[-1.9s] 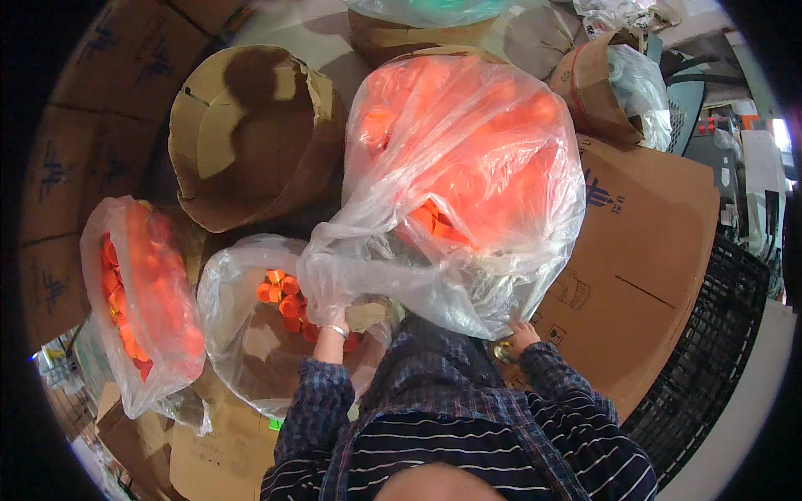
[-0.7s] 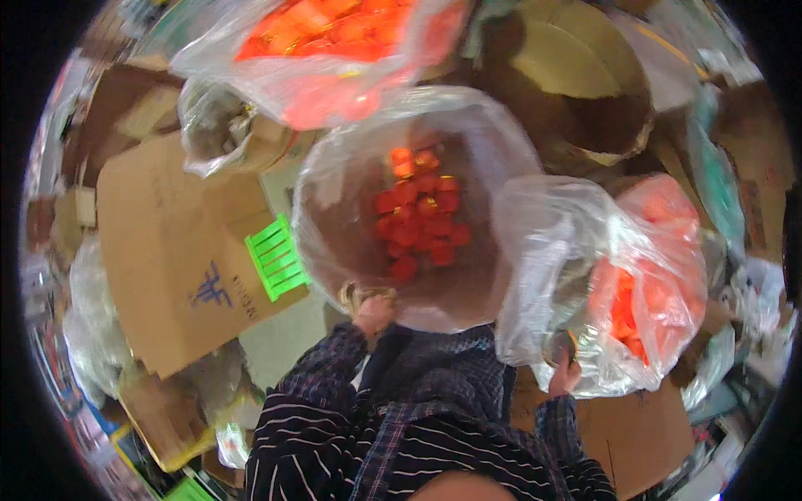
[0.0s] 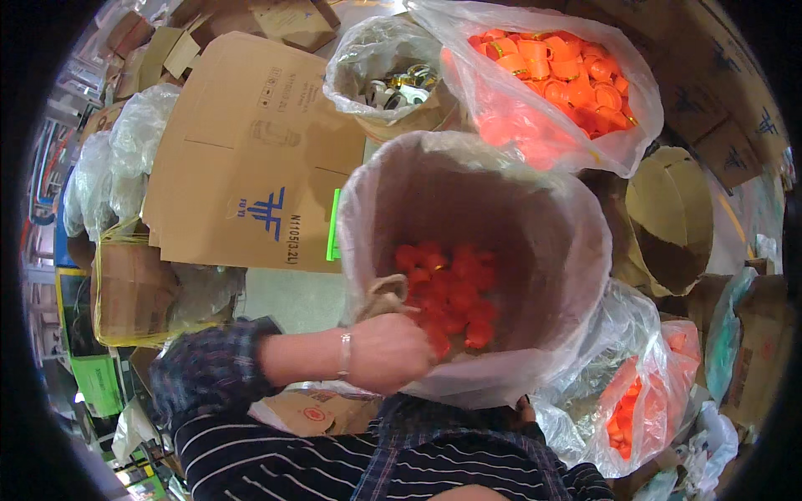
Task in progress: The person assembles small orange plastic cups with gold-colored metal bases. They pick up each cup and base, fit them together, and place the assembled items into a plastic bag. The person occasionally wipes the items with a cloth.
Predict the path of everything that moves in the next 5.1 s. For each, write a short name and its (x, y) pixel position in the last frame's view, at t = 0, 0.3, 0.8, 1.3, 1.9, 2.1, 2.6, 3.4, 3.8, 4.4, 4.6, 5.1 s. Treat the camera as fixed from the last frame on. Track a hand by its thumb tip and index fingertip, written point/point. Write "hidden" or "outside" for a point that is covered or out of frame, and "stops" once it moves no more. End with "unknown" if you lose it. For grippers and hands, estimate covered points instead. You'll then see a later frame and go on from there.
plastic-lined cardboard bin with a few orange cups: (474, 269) (456, 275) (461, 292) (407, 285) (343, 141) (321, 61) (366, 0) (350, 19) (376, 9) stops
large clear bag of plain orange cups: (627, 382) (627, 382) (627, 382) (627, 382) (627, 382) (627, 382) (627, 382) (627, 382) (627, 382) (652, 394) (661, 388) (653, 396)
gold metal base: hidden hidden hidden hidden (462, 262) (450, 199) (467, 155) (522, 298) (536, 346) (640, 405) (675, 407) (598, 437)
beige wiping cloth: (382, 298) (344, 285) (335, 380) (272, 420) hidden hidden hidden hidden (587, 190) (563, 361) (618, 351) (610, 374)
left hand: (400, 373)/(409, 365) (363, 386)/(365, 377) (345, 456)/(350, 444) (315, 497)/(311, 484) (156, 43)/(166, 30) outside outside outside (567, 153)/(559, 155) (580, 378)/(577, 371) (614, 397)/(615, 395) (630, 385)/(631, 382)
right hand: (518, 395)/(513, 386) (521, 380)/(518, 371) (523, 373)/(519, 365) (519, 363)/(515, 352) (452, 275)/(444, 265) (447, 208)/(432, 202) (478, 158)/(468, 159) (531, 300)/(520, 305) (544, 351)/(533, 352) (644, 409)/(644, 407) (677, 416)/(676, 412) (604, 444)/(600, 438)

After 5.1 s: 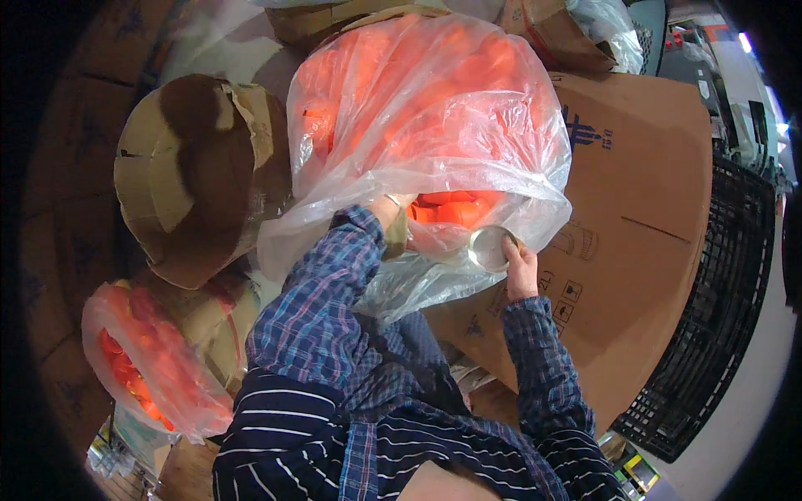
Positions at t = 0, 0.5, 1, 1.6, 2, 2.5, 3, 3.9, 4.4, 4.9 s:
empty round cardboard bin: (200, 178) (200, 178) (200, 178) (200, 178) (200, 178) (200, 178) (194, 151) (122, 184) (405, 160) (588, 493)
large clear bag of plain orange cups: (426, 150) (432, 124) stops
gold metal base: (493, 248) (474, 299) (387, 312) (220, 397) (183, 413) (164, 398) hidden hidden hidden hidden
orange plastic cup: hidden (422, 312) (361, 341) (206, 380) (193, 422) (163, 404) hidden hidden hidden hidden
beige wiping cloth: (396, 233) (422, 346) (313, 326) (313, 403) (249, 409) (228, 405) (159, 425) (226, 318) (232, 335) (409, 424)
left hand: (413, 181)/(409, 171) (401, 297)/(431, 285) (375, 367)/(384, 341) (240, 422)/(227, 399) (177, 419)/(182, 405) (171, 416)/(187, 415) (149, 449)/(148, 445) (179, 298)/(202, 287) (203, 290)/(257, 293) (471, 492)/(480, 475)
right hand: (506, 235)/(498, 233) (439, 337)/(469, 257) (417, 313)/(364, 253) (194, 357)/(194, 342) (187, 423)/(163, 400) (162, 408)/(147, 375) (226, 263)/(225, 240) (100, 376)/(97, 362) outside unknown

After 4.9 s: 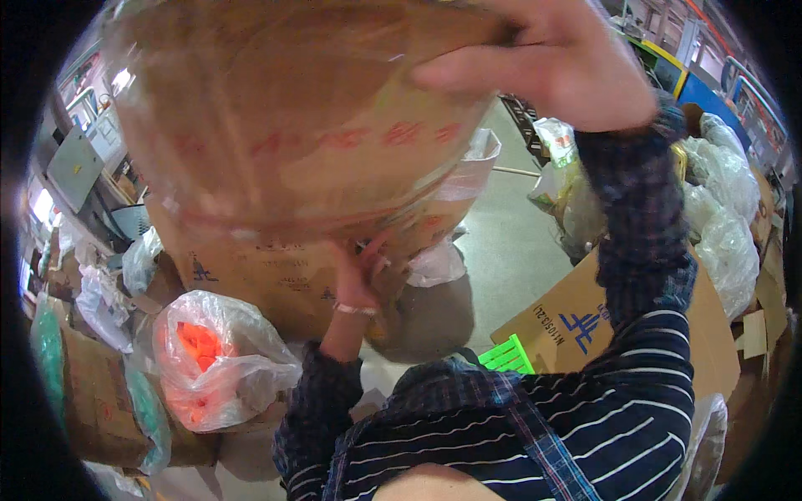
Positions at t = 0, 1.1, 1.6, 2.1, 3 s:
empty round cardboard bin: (307, 113) (576, 105) (484, 48) (420, 90) (420, 90)
beige wiping cloth: (382, 307) (563, 222) (494, 138) (451, 204) (421, 186)
plastic-lined cardboard bin of gold bases: (445, 200) (445, 200) (445, 200) (445, 200) (361, 130)
left hand: (326, 235)/(359, 220) (546, 161)/(552, 178) (501, 117)/(503, 121) (432, 152)/(436, 153) (401, 386)/(395, 374)
right hand: (439, 81)/(409, 39) (574, 93)/(573, 87) (482, 40)/(482, 32) (459, 186)/(445, 181) (452, 170)/(455, 169)

